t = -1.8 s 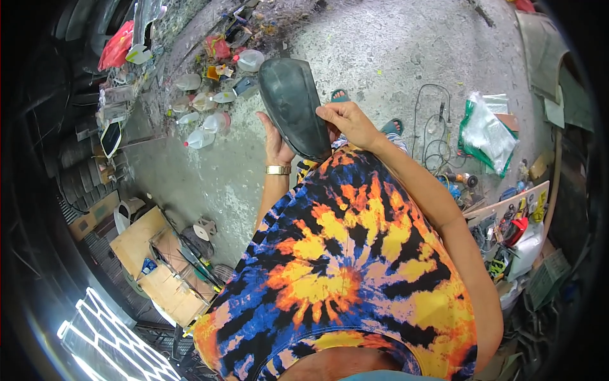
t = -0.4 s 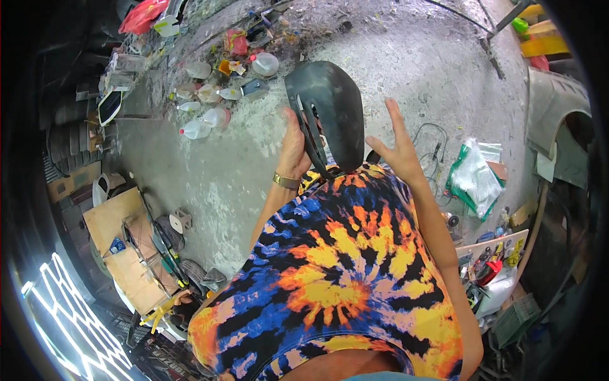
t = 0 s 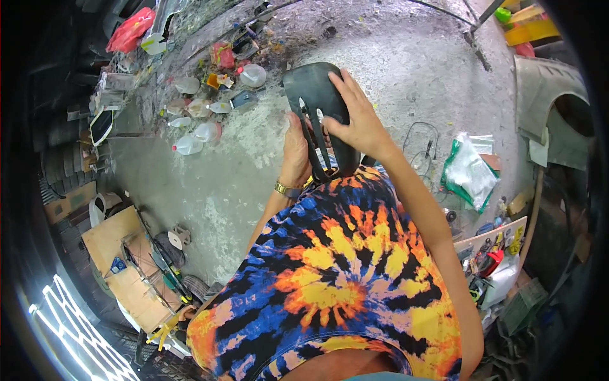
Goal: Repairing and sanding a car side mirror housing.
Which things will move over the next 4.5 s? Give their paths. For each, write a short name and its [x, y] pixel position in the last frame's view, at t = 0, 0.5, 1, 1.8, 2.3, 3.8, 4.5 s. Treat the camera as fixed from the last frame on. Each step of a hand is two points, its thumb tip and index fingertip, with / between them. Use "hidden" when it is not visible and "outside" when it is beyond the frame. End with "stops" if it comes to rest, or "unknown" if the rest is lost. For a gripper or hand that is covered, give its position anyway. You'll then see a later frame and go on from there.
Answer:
black side mirror housing: [321, 116] [332, 112] [366, 90] [442, 143] [443, 182] [557, 111] [546, 103]
left hand: [288, 113]/[317, 123] [299, 106]/[323, 122] [331, 72]/[355, 94] [282, 150]/[302, 155] [426, 167]/[455, 159] [548, 58]/[554, 93] [544, 75]/[544, 91]
right hand: [326, 120]/[336, 75] [373, 90]/[385, 64] [406, 102]/[384, 94] [457, 165]/[454, 153] [435, 165]/[437, 159] [446, 190]/[438, 188] [560, 146]/[558, 143]

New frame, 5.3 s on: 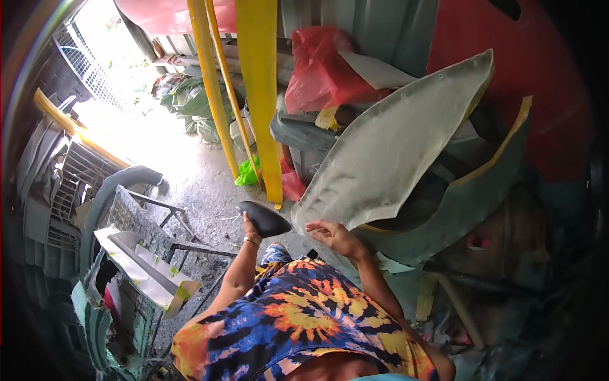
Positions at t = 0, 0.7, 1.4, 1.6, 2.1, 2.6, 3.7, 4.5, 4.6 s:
black side mirror housing: [265, 219] [229, 207] [225, 197] [219, 193] [219, 187] [224, 203] [227, 191] stops
red plastic bag: [321, 72] [321, 72] [351, 64] [359, 62] [321, 43] [328, 89] [339, 90] [326, 89] [326, 89]
left hand: [243, 209]/[256, 209] [208, 203]/[218, 199] [205, 189]/[218, 189] [201, 183]/[214, 183] [201, 179]/[212, 180] [209, 194]/[220, 196] [209, 183]/[220, 185] [219, 161]/[226, 167] [222, 158]/[228, 165]
right hand: [310, 236]/[306, 227] [296, 127]/[298, 110] [371, 60]/[367, 53] [388, 60]/[384, 53] [305, 56]/[302, 45] [317, 71]/[319, 74] [320, 64]/[324, 64] [340, 28]/[342, 42] [340, 37]/[343, 50]

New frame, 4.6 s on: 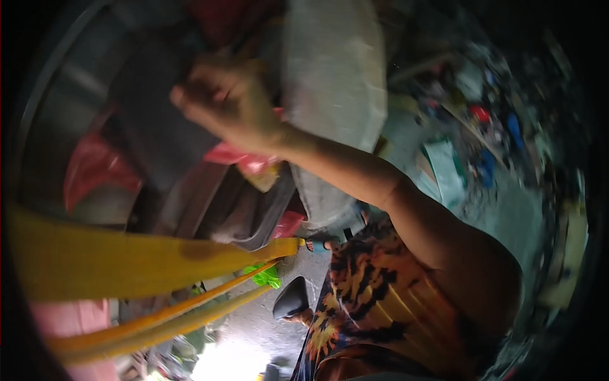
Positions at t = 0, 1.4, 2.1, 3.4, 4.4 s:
black side mirror housing: [291, 299] [398, 222] [461, 223] [490, 243] [460, 194]
black sandpaper sheet: [157, 110] [480, 248] [506, 224] [498, 212] [484, 209]
left hand: [256, 300]/[261, 292] [379, 171]/[379, 172] [448, 228]/[444, 225] [483, 256]/[480, 250] [453, 197]/[452, 196]
right hand: [181, 99]/[207, 104] [488, 249]/[484, 254] [508, 225]/[507, 228] [503, 205]/[504, 206] [487, 204]/[487, 202]

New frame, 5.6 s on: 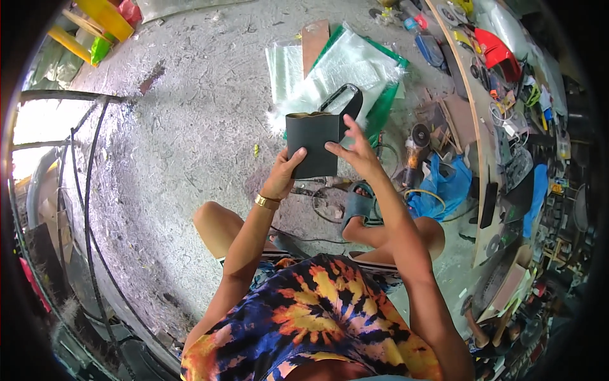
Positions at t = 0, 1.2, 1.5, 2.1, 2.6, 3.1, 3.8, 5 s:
black sandpaper sheet: [312, 145] [345, 186] [350, 181] [349, 110] [346, 143] [343, 181] [336, 201] [360, 174]
left hand: [303, 149]/[311, 143] [325, 166]/[311, 173] [324, 156]/[321, 165] [336, 130]/[343, 129] [335, 147]/[340, 147] [332, 146]/[337, 133] [325, 170]/[329, 168] [279, 111]/[275, 109]
right hand: [334, 135]/[341, 128] [352, 161]/[355, 162] [361, 155]/[364, 156] [360, 137]/[375, 112] [344, 143]/[360, 113] [341, 143]/[350, 134] [337, 170]/[338, 170] [374, 159]/[381, 160]

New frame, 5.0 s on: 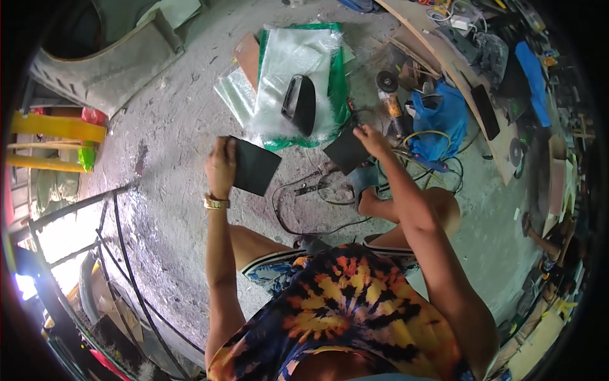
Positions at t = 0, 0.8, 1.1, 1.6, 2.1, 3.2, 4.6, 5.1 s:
black sandpaper sheet: [345, 150] [329, 153] [329, 153] [329, 153] [329, 153] [246, 179] [293, 158] [291, 143]
black sandpaper sheet: [253, 166] hidden hidden hidden [353, 10] stops
left hand: [232, 141]/[229, 141] [256, 100]/[247, 84] [313, 98]/[301, 74] [322, 142]/[316, 124] [231, 161]/[254, 132] [230, 198]/[241, 182] [287, 161]/[290, 168] [287, 148]/[290, 152]
right hand: [350, 130]/[360, 126] [358, 15]/[366, 3] [303, 69]/[293, 60] [288, 126]/[277, 123] [349, 155]/[331, 136] [247, 160]/[241, 165] [287, 149]/[285, 149] [281, 135]/[283, 132]

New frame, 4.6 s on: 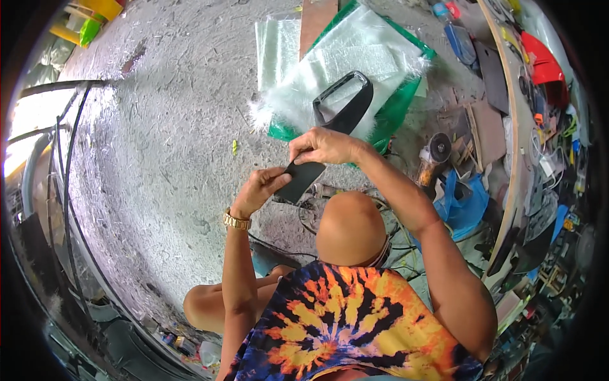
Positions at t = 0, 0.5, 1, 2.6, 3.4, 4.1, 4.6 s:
black side mirror housing: [344, 103] [344, 103] [344, 103] [299, 107] [116, 368] hidden hidden
black sandpaper sheet: [300, 179] [309, 158] [304, 134] [410, 143] hidden hidden hidden
left hand: [290, 172]/[288, 179] [300, 157]/[299, 160] [287, 139]/[288, 139] [257, 111]/[275, 102] [120, 349]/[121, 350] unknown
right hand: [299, 161]/[297, 158] [304, 138]/[307, 135] [308, 140]/[312, 137] [414, 139]/[408, 138] unknown

